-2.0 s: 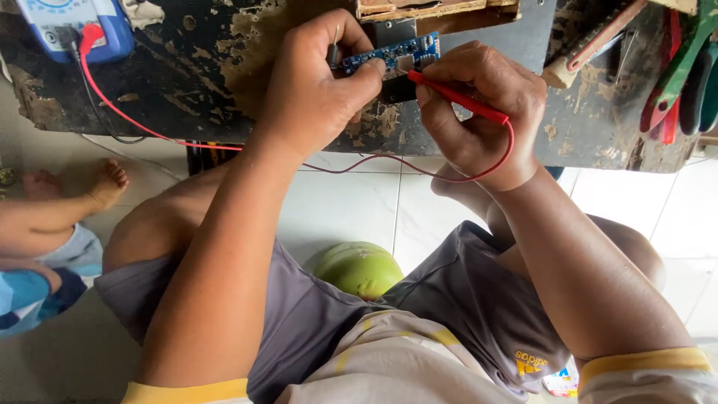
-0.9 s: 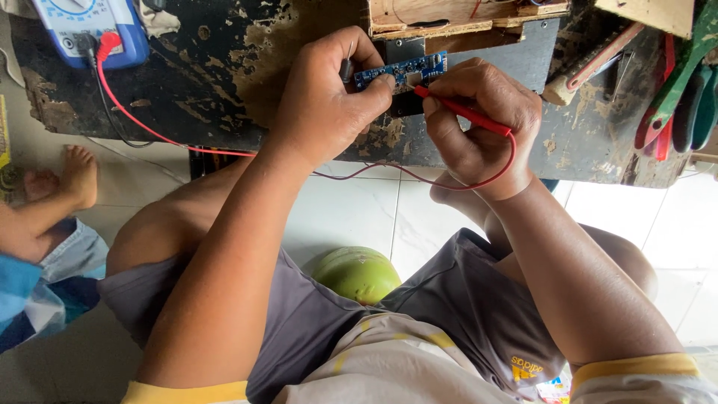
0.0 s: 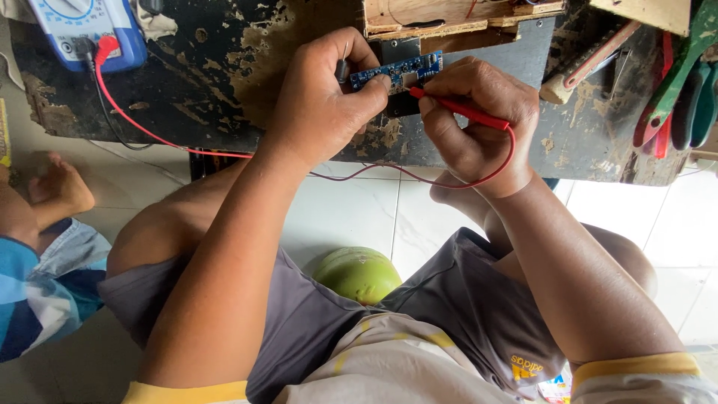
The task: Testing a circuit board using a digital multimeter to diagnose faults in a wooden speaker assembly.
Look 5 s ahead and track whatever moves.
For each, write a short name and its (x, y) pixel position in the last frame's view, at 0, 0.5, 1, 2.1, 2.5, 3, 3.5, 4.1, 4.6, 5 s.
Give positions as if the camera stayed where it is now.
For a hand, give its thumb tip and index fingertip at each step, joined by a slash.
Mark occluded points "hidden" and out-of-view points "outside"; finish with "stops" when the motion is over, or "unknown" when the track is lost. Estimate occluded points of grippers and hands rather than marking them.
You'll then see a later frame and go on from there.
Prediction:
red multimeter probe: (460, 109) (449, 124) (429, 142) (435, 137) (437, 136) (437, 137) (437, 136) (439, 135) (440, 134) (452, 152)
right hand: (422, 98)/(425, 93) (420, 105)/(418, 103) (409, 118)/(414, 122) (416, 113)/(424, 122) (419, 112)/(426, 120) (418, 113)/(428, 122) (419, 113)/(428, 122) (418, 113)/(427, 122) (417, 112)/(427, 119) (430, 131)/(425, 116)

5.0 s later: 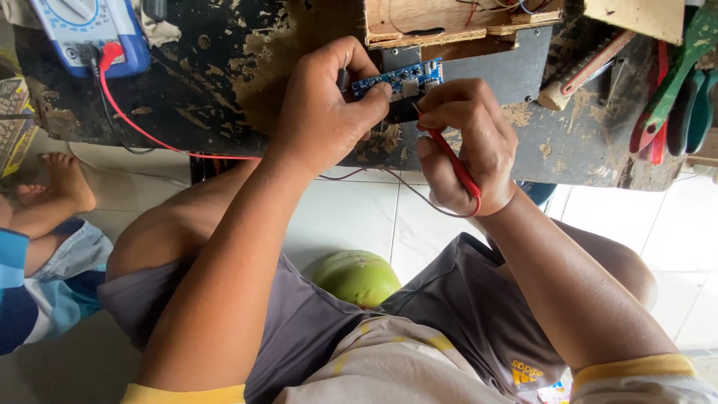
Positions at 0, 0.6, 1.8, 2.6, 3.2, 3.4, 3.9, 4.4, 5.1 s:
red multimeter probe: (451, 157) (431, 171) (453, 180) (564, 135) stops
black multimeter probe: (342, 80) (345, 87) (331, 102) (329, 94) (334, 99) (335, 102) (331, 100) hidden hidden
red toothbrush: (661, 101) (661, 101) (661, 101) (637, 98) outside outside (626, 218) (611, 219) outside
right hand: (430, 137)/(425, 123) (413, 144)/(412, 100) (469, 137)/(463, 125) (634, 141)/(642, 129) outside outside (621, 230)/(617, 230) (606, 228)/(592, 232) outside

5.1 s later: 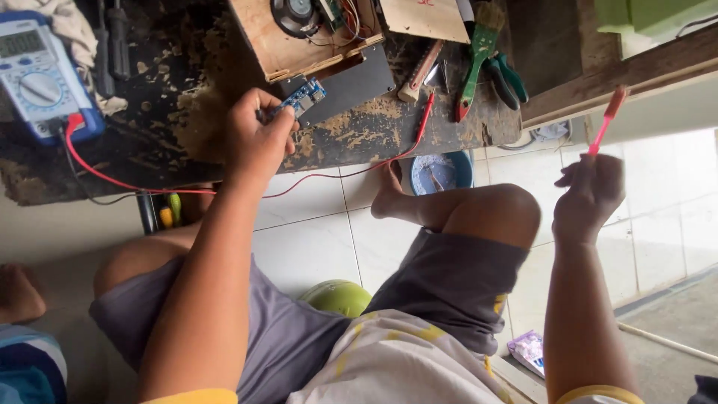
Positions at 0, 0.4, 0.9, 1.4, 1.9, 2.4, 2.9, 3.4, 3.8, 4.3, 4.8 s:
blue circuit board: (301, 99) (301, 106) (290, 110) (283, 114) (287, 108) (287, 101) (302, 106) stops
red toothbrush: (598, 137) (596, 163) (527, 244) (498, 270) (574, 227) (363, 90) (323, 114) (322, 118) (334, 124) (389, 92) (464, 74)
left hand: (287, 110)/(282, 115) (294, 116)/(285, 119) (282, 122)/(277, 121) (275, 127)/(269, 126) (279, 121)/(273, 121) (277, 115)/(273, 115) (291, 116)/(287, 120) (290, 115)/(286, 118) stops
right hand: (589, 159)/(583, 167) (592, 183)/(583, 190) (528, 258)/(523, 260) (497, 278)/(492, 280) (570, 235)/(568, 234) (377, 110)/(365, 90) (355, 144)/(330, 119) (357, 148)/(329, 124) (363, 153)/(339, 133) (403, 120)/(392, 94) (447, 106)/(457, 87)

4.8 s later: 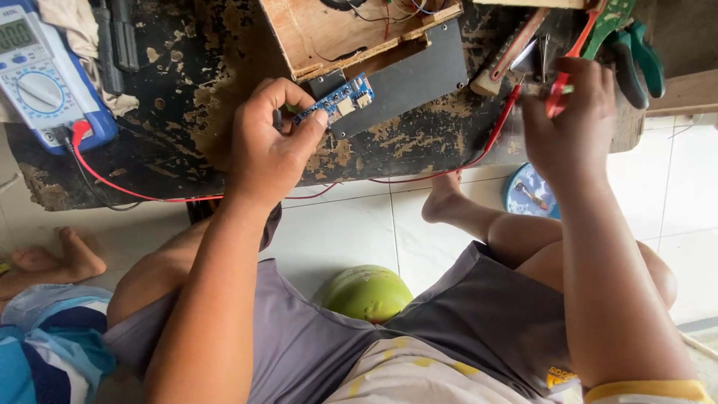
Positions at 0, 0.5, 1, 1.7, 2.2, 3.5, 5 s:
red multimeter probe: (501, 118) (501, 118) (500, 123) (473, 198) (390, 180) (363, 156) (368, 152)
black multimeter probe: (277, 119) (281, 127) (286, 132) (277, 123) (286, 129) (280, 116) (279, 118)
red toothbrush: (573, 56) (553, 74) (551, 85) (547, 103) stops
right hand: (536, 96)/(556, 70) (533, 112)/(542, 85) (505, 109)/(489, 102) (473, 154)/(472, 151) (374, 158)/(370, 152) (352, 134)/(355, 140) (354, 134)/(356, 138)

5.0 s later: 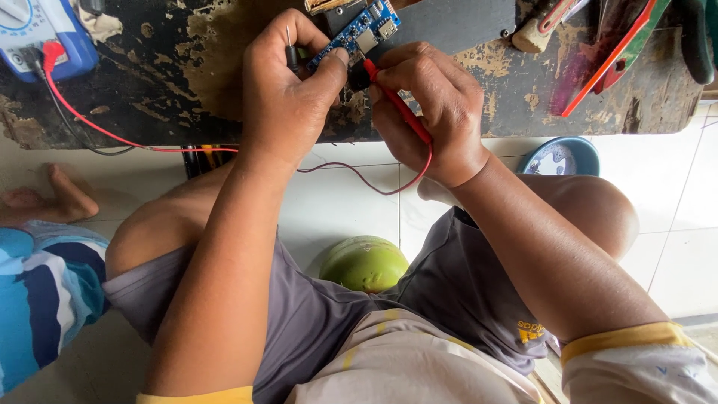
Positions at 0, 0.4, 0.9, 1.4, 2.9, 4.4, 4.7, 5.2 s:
blue circuit board: (359, 33) (359, 33) (359, 33) (358, 34) (337, 34) (343, 43) stops
red multimeter probe: (398, 103) (401, 101) (403, 100) (403, 99) (403, 169) (403, 178) stops
black multimeter probe: (292, 57) (292, 55) (292, 56) (292, 56) (269, 82) (278, 81) stops
left hand: (341, 52)/(325, 64) (340, 51)/(325, 61) (341, 50)/(326, 62) (341, 51)/(325, 63) (315, 59)/(308, 68) (323, 67)/(318, 72) stops
right hand: (380, 83)/(382, 88) (381, 84)/(384, 87) (379, 83)/(382, 86) (378, 81)/(381, 84) (388, 153)/(384, 143) stops

